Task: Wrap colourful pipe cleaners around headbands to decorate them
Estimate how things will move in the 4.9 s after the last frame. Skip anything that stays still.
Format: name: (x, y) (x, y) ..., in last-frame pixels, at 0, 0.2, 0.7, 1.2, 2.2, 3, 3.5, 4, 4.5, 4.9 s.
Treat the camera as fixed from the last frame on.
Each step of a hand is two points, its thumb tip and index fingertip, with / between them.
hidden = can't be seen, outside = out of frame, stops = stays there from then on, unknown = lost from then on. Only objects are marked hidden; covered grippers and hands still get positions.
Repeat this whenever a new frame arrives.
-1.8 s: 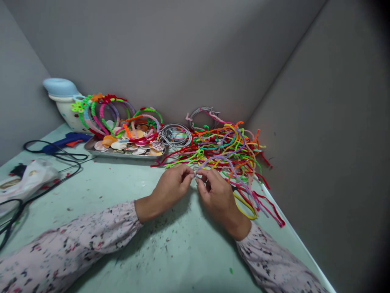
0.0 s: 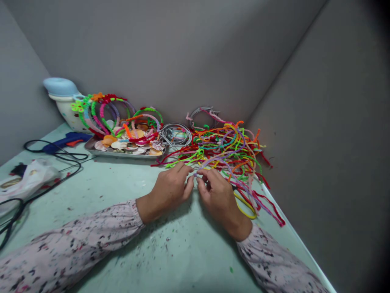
purple pipe cleaner: (230, 179) (225, 171) (225, 170) (225, 171) (224, 170) (225, 171) (225, 172) stops

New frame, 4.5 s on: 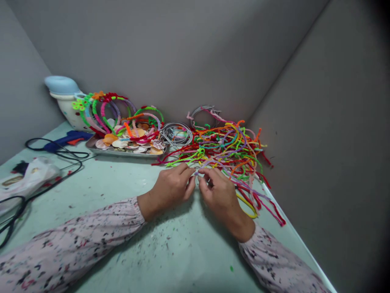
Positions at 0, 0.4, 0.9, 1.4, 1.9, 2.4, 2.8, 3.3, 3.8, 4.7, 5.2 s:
purple pipe cleaner: (227, 174) (227, 174) (228, 174) (232, 180) (199, 177) (199, 177) (197, 177) (197, 180) (197, 182) (199, 183) (206, 190)
left hand: (193, 179)/(196, 173) (192, 179)/(193, 177) (192, 177)/(195, 177) (192, 176)/(194, 179) (193, 177)/(194, 179) (193, 176)/(194, 178) (193, 177)/(193, 178) (193, 180)/(194, 180) (193, 179)/(194, 180) (194, 175)/(197, 178) (195, 171)/(196, 177)
right hand: (202, 179)/(198, 172) (202, 179)/(197, 172) (202, 179)/(198, 172) (202, 180)/(197, 173) (203, 180)/(198, 174) (202, 179)/(197, 175) (203, 180)/(197, 177) (203, 180)/(198, 181) (202, 180)/(197, 180) (202, 181)/(198, 175) (208, 174)/(204, 174)

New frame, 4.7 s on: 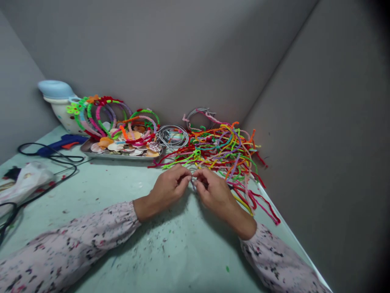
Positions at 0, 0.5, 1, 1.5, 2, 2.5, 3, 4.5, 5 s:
purple pipe cleaner: (194, 185) (201, 191) (202, 194) (196, 182) (195, 214) (228, 192) (222, 192) (217, 214) (217, 214)
left hand: (189, 177)/(192, 180) (190, 173)/(191, 179) (191, 176)/(192, 182) (187, 169)/(184, 175) (184, 165)/(184, 168) (186, 169)/(185, 174) (186, 171)/(188, 173) (191, 179)/(194, 182) (189, 180)/(193, 177)
right hand: (198, 182)/(193, 177) (203, 176)/(199, 176) (202, 178)/(200, 179) (197, 185)/(197, 179) (188, 227)/(181, 194) (232, 211)/(212, 180) (208, 171)/(206, 165) (204, 179)/(204, 179) (204, 178)/(204, 179)

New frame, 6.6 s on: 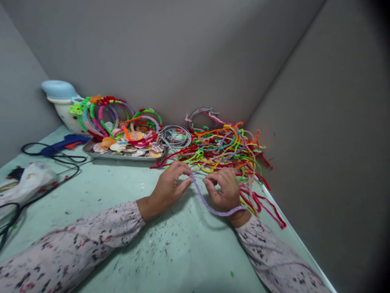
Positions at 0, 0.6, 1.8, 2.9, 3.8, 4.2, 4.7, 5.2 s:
purple pipe cleaner: (218, 213) (219, 198) (221, 162) (219, 159) (218, 158) (217, 157) (214, 157) (212, 156)

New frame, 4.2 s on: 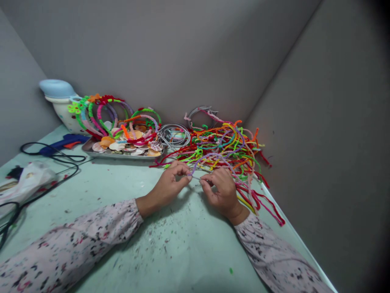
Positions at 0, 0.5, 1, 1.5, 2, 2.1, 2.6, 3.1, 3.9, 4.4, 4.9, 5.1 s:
purple pipe cleaner: (216, 155) (213, 155) (211, 154) (207, 151) (206, 151) (207, 151) (210, 151) (208, 155) (209, 164) (207, 164) (204, 161) (204, 161)
left hand: (190, 177)/(191, 179) (190, 177)/(191, 179) (187, 173)/(189, 175) (185, 171)/(187, 171) (185, 171)/(187, 172) (186, 172)/(187, 170) (187, 173)/(187, 170) (188, 178)/(190, 176) stops

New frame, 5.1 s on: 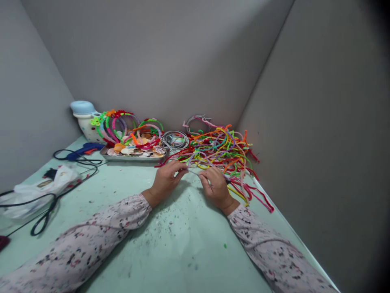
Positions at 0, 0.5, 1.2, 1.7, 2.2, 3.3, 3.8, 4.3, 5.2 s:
purple pipe cleaner: (199, 156) (197, 158) (195, 161) stops

